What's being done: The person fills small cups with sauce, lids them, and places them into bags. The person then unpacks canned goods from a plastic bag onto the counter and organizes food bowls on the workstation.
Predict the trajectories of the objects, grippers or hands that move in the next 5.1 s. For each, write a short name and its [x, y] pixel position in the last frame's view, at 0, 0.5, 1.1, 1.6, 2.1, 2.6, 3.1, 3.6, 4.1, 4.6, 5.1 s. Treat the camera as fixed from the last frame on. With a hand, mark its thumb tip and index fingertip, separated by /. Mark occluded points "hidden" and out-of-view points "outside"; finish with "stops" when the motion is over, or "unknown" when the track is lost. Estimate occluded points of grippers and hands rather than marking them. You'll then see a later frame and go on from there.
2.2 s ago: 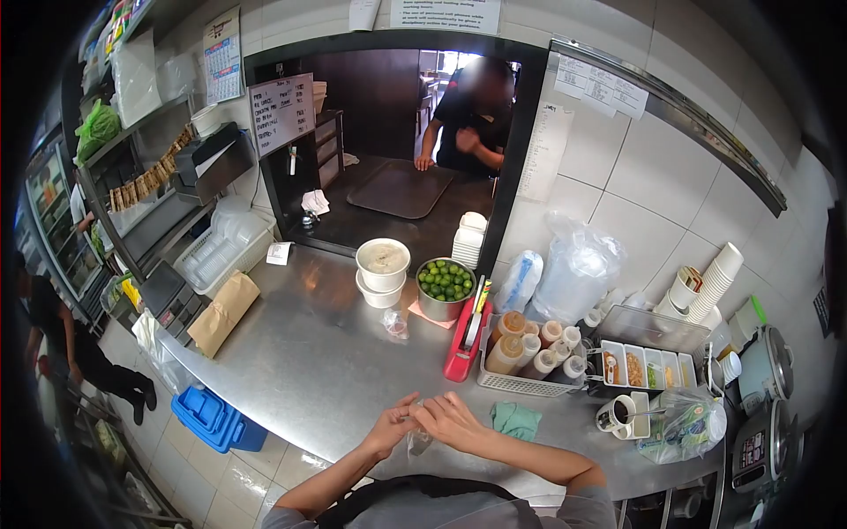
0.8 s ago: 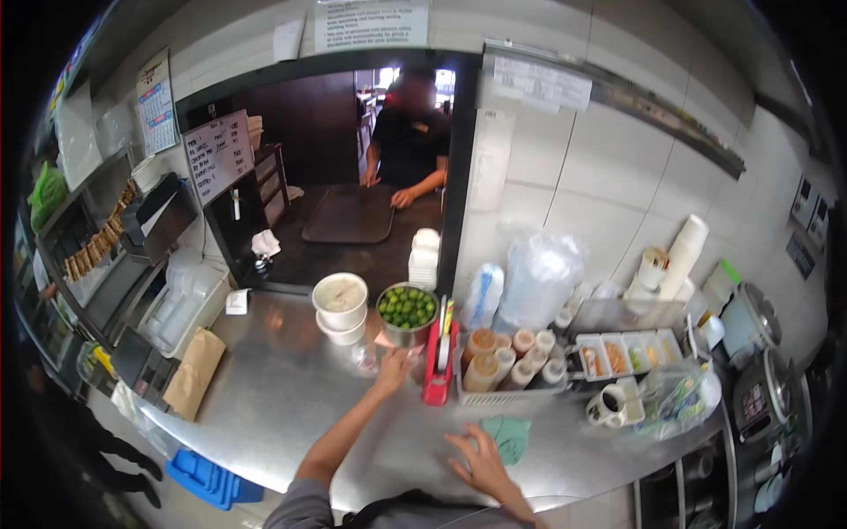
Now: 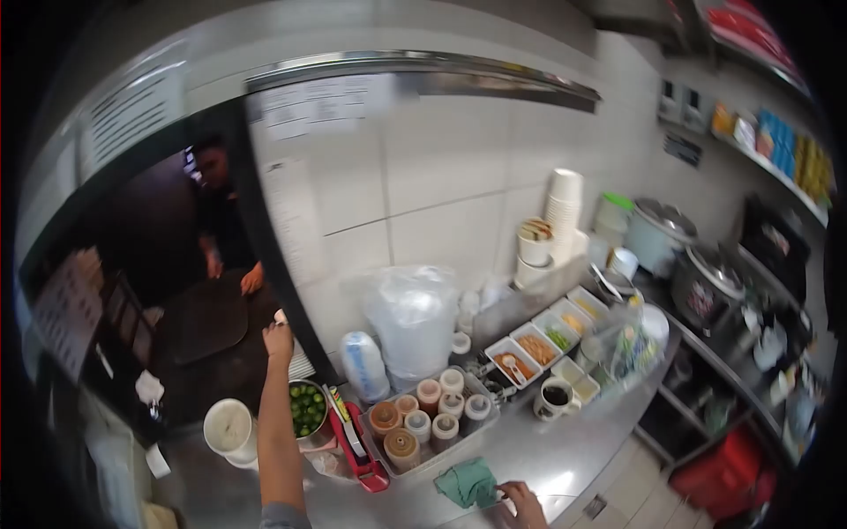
small white square dish: [282, 320] [275, 354] [386, 526] stops
white paper tub of sachets: [535, 239] [535, 239] [539, 239] [546, 218] [539, 431] [549, 429] [561, 402] [529, 403] stops
white paper tub with dark green contents: [533, 270] [533, 270] [533, 270] [533, 270] [535, 264] [553, 261] [523, 424] [517, 430] stops
round white plastic lid: hidden hidden hidden hidden hidden hidden [534, 277] [534, 277] [534, 277] [527, 267] [595, 361]
left hand: [288, 329]/[286, 331] [282, 362]/[281, 362] outside [520, 359]/[512, 348] [524, 272]/[526, 263] [544, 275]/[540, 267] [524, 445]/[519, 434] [524, 443]/[516, 432] [529, 462]/[512, 451] [505, 489]/[499, 480] [565, 460]/[521, 426]
right hand: [498, 506]/[498, 489] [548, 505]/[548, 489] [547, 266]/[551, 245] [562, 234]/[566, 228] [566, 440]/[565, 430] [573, 441]/[573, 433] [582, 419]/[584, 411] [565, 414]/[555, 410] [518, 283]/[517, 269] [525, 284]/[524, 260] [582, 392]/[548, 340]

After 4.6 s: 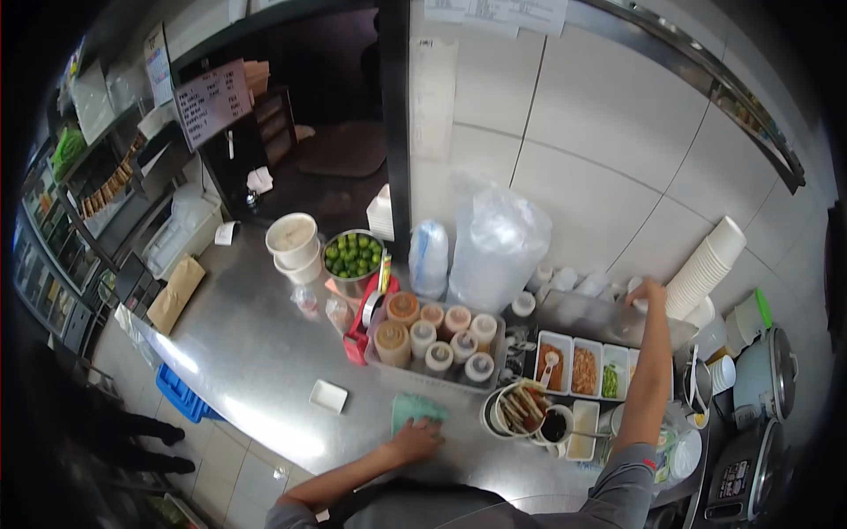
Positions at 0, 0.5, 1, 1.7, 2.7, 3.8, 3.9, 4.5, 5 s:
small white square dish: [328, 395] [328, 395] [328, 395] [328, 395] [336, 399] [351, 413] [353, 415] [353, 415] [292, 354]
clear plastic tub of peanuts: hidden [528, 404] [402, 471] [385, 457] [375, 406] [369, 402] [369, 403] [375, 400] [355, 420]
round white plastic lid: [638, 290] [546, 401] [400, 470] [437, 447] [460, 452] stops
left hand: [432, 453]/[438, 443] [467, 477]/[467, 409] [407, 496]/[419, 442] [371, 482]/[393, 433] [343, 417]/[318, 376] unknown
right hand: [628, 307]/[646, 286] [540, 439]/[556, 354] [386, 490]/[395, 446] [419, 457]/[450, 434] [375, 425]/[406, 404] [365, 424]/[409, 394] [365, 424]/[408, 395] [371, 421]/[414, 394] [371, 419]/[381, 407]

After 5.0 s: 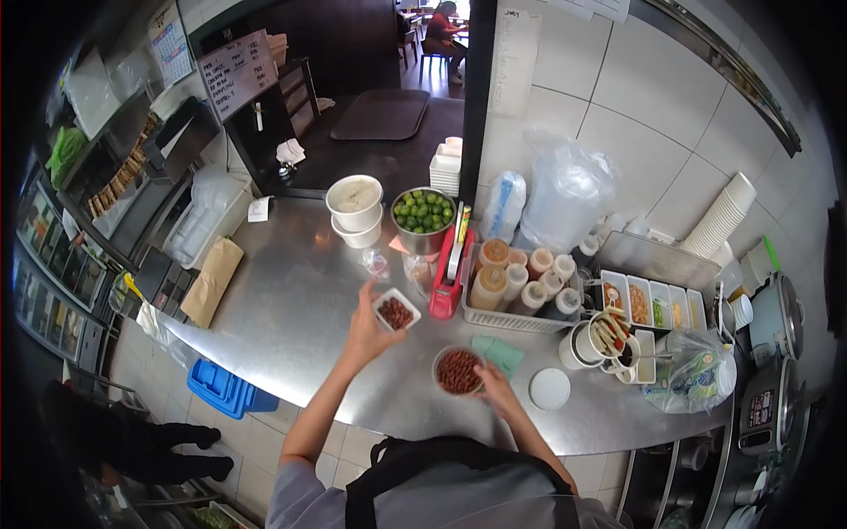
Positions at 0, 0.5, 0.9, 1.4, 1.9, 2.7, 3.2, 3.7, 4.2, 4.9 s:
small white square dish: [396, 312] [409, 158] [406, 176] stops
clear plastic tub of peanuts: [458, 372] [447, 363] [449, 363] [449, 363] [438, 377] [521, 386] [572, 407] [581, 404] [585, 408] [602, 407]
round white plastic lid: [549, 389] [549, 389] [551, 386] [467, 371] [446, 371] [539, 388] [588, 414] [598, 406] [608, 409] [617, 404]
left hand: [406, 331]/[374, 280] [418, 166]/[393, 144] [412, 183]/[392, 165] [401, 282]/[398, 250] [441, 399]/[436, 353] [510, 415]/[552, 372] [576, 435]/[601, 394] [593, 427]/[613, 386] [604, 433]/[619, 388] [649, 260]/[655, 245]
right hand: [477, 367]/[478, 355] [464, 366]/[466, 356] [543, 394]/[569, 368] [458, 395]/[469, 348] [435, 399]/[437, 359] [529, 444]/[532, 414] [584, 432]/[620, 397] [609, 406]/[626, 393] [611, 416]/[638, 389] [638, 411]/[648, 380]

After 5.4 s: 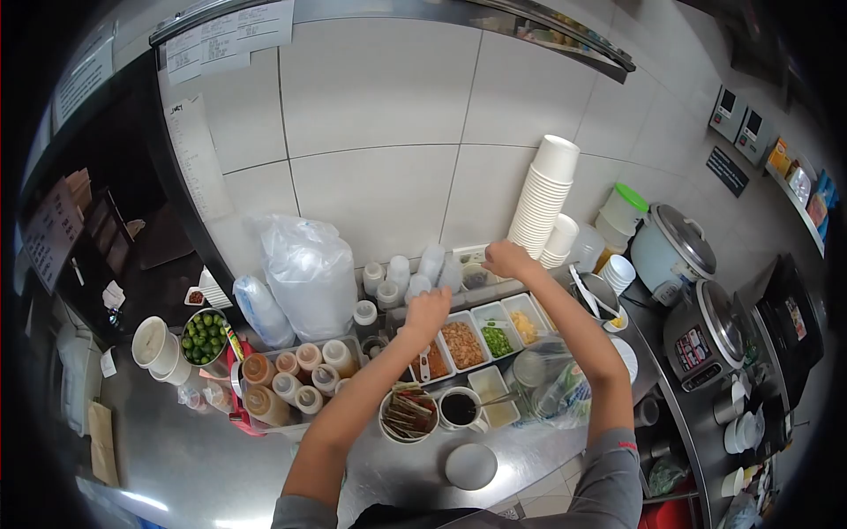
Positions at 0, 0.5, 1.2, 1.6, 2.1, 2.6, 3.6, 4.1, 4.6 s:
clear plastic tub of peanuts: [467, 468] [467, 468] [467, 468] [467, 468] [467, 468] [467, 468] [459, 446] [479, 272] [473, 285]
round white plastic lid: [471, 466] [471, 466] [471, 466] [471, 466] [471, 466] [471, 466] [471, 439] [478, 263] [474, 277]
paper tub with clear plastic lids inside: hidden [477, 285] [477, 285] [478, 278] [480, 272] [522, 431] [515, 442] stops
hinged clear lid of condiment tray: [463, 299] [466, 304] [472, 304] [473, 303] [471, 301] [484, 294] [479, 296] [475, 300] [473, 302]
right hand: [484, 268]/[490, 259] [469, 289]/[470, 272] [442, 292]/[458, 287] [466, 301]/[477, 264] [471, 279]/[485, 244] [537, 457]/[524, 389] [495, 471]/[455, 412] [477, 283]/[482, 244] [462, 275]/[476, 262]

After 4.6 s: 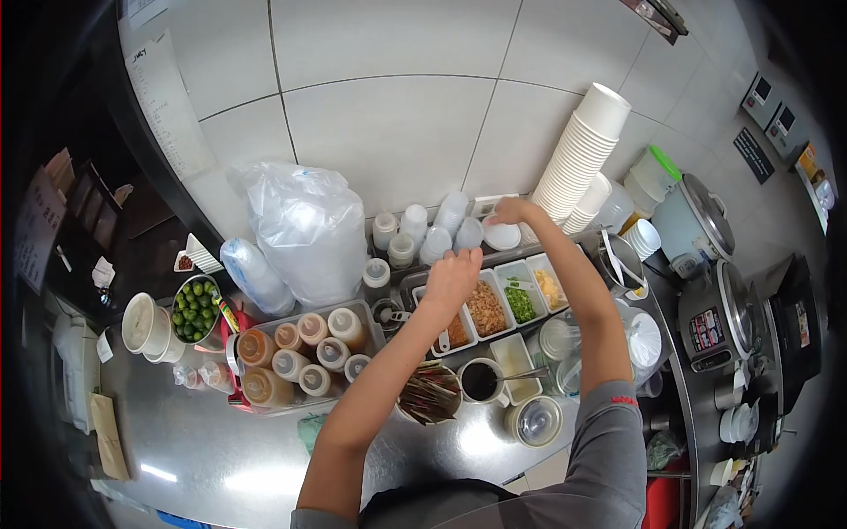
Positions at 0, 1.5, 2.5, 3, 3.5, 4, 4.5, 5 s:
white paper tub of sachets: [430, 394] [446, 396] [536, 165] [525, 186] [525, 188] hidden hidden hidden
white paper tub with dark green contents: hidden [427, 413] [512, 199] [502, 220] hidden hidden hidden hidden
hinged clear lid of condiment tray: [496, 259] [507, 236] [504, 254] [496, 256] [513, 232] hidden hidden hidden
left hand: [468, 265]/[468, 261] [448, 249]/[457, 235] [466, 279]/[466, 276] [466, 277]/[465, 273] [462, 244]/[458, 230] [406, 369]/[435, 360] unknown
right hand: [485, 228]/[499, 214] [453, 449]/[461, 439] [518, 208]/[530, 207] [500, 224]/[511, 219] [519, 184]/[522, 179] outside unknown

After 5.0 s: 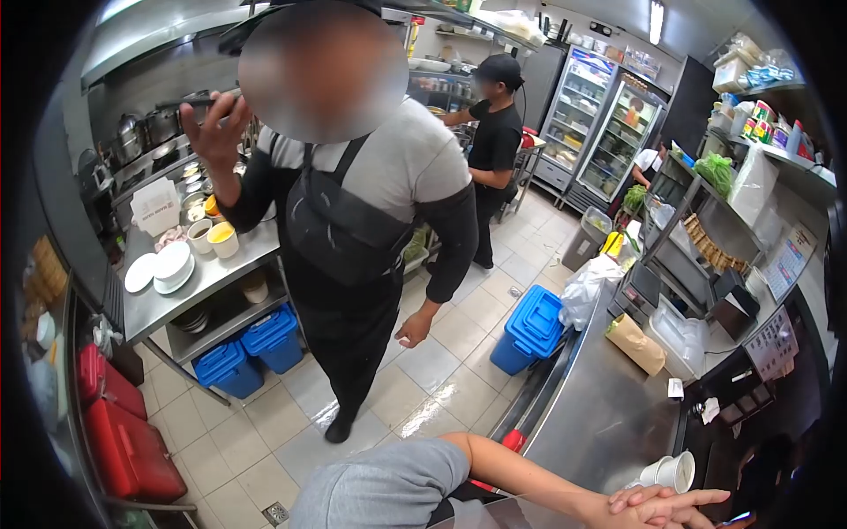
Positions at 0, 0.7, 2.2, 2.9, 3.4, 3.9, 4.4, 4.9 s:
left hand: outside/[724, 505] outside outside unknown

